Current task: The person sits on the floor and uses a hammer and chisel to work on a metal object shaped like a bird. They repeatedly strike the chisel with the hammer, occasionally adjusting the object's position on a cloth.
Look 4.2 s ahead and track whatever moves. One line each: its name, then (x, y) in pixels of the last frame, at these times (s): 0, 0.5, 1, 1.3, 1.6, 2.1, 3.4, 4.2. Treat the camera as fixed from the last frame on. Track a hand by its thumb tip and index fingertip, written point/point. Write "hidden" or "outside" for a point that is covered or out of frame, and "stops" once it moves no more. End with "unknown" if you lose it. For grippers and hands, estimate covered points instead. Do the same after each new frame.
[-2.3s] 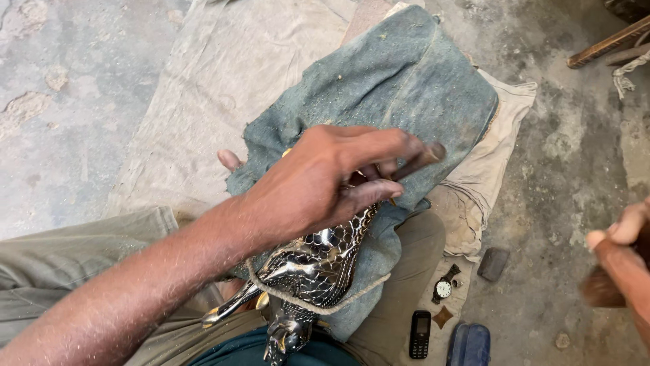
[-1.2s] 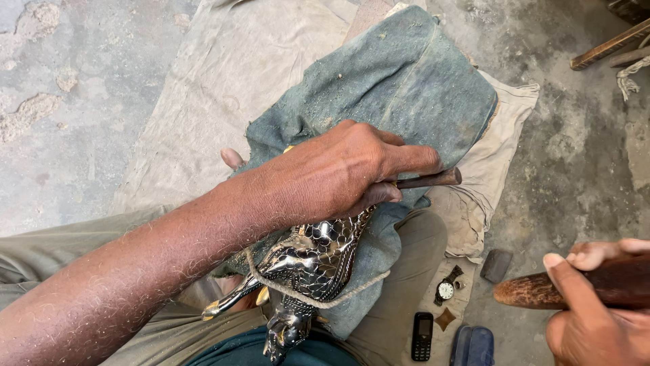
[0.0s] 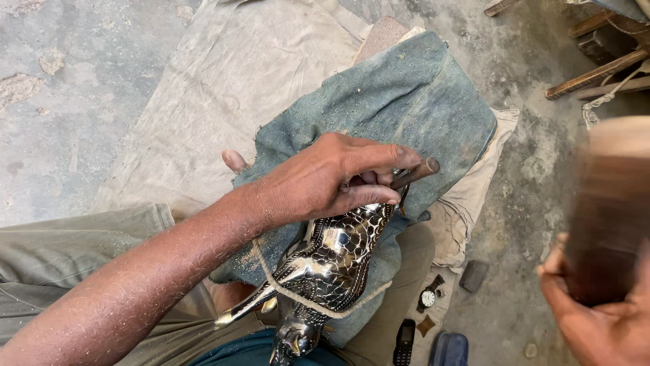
metal chisel: (408, 177) (416, 183) (414, 181) (416, 182) (415, 186) (415, 168) stops
flat wooden mallet stick: (609, 224) (583, 208) (569, 214) (647, 260) (641, 205) (644, 166) (586, 181) (649, 198)
right hand: (546, 280)/(566, 249) (584, 270)/(584, 238) (581, 261)/(588, 234) (590, 270)/(604, 236) (586, 271)/(602, 237) (596, 260)/(596, 239) (583, 234)/(585, 231) (590, 242)/(607, 207)

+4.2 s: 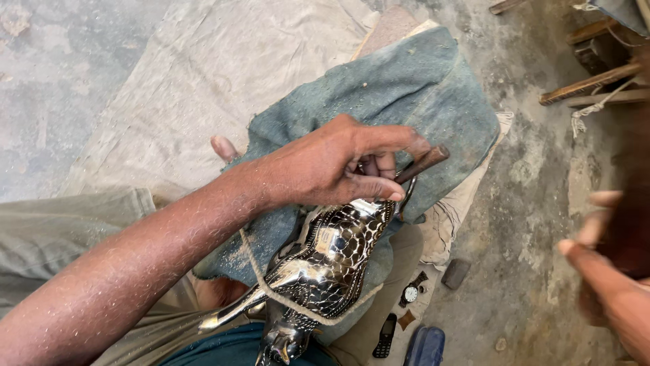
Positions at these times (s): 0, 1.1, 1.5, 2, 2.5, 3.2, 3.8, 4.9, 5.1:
metal chisel: (416, 169) (396, 155) (391, 152) (391, 152) (393, 152) (397, 153) (399, 158) (399, 160) (401, 164)
flat wooden mallet stick: (628, 208) (544, 161) (525, 142) (529, 136) (524, 133) (526, 162) (591, 136) (520, 180) (519, 182)
left hand: (401, 196)/(426, 149) (389, 185)/(394, 140) (387, 185)/(392, 138) (388, 185)/(396, 137) (387, 183)/(394, 139) (389, 187)/(397, 142) (391, 189)/(405, 140) (393, 190)/(403, 148) (396, 194)/(405, 147)
right hand: (569, 247)/(588, 214) (565, 227)/(564, 186) (570, 215)/(548, 182) (559, 215)/(549, 183) (569, 197)/(545, 187) (598, 205)/(567, 193) (583, 217)/(551, 208) (525, 212)/(510, 241) (553, 228)/(553, 221)

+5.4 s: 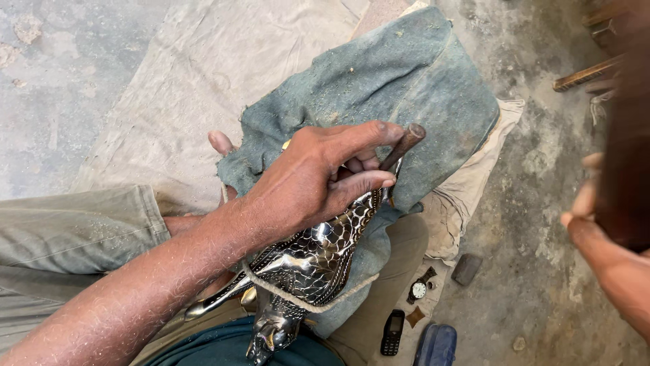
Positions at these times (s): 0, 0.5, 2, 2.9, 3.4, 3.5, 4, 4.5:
metal chisel: (397, 153) (398, 157) (398, 165) (402, 168) (390, 139) (385, 136) (396, 144) (398, 147)
flat wooden mallet stick: (625, 147) (540, 172) (537, 189) (630, 160) (629, 276) (643, 246) (555, 149) (558, 133)
left hand: (392, 184)/(403, 130) (396, 188)/(406, 142) (396, 191)/(404, 148) (390, 196)/(408, 147) (390, 176)/(374, 155) (390, 171)/(371, 147) (390, 179)/(391, 137) (391, 180)/(386, 150)
right hand: (568, 222)/(588, 173) (583, 236)/(588, 194) (583, 234)/(592, 212) (562, 231)/(578, 211) (599, 242)/(642, 204) (588, 235)/(621, 203) (576, 220)/(588, 192) (566, 207)/(573, 175)

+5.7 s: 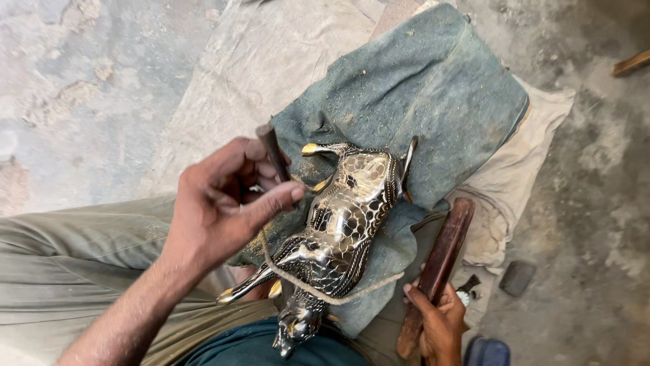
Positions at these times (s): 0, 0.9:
metal chisel: (276, 161) (324, 209)
flat wooden mallet stick: (437, 274) (421, 261)
left hand: (294, 194)/(277, 173) (326, 251)/(330, 208)
right hand: (408, 289)/(421, 270) (398, 269)/(408, 254)

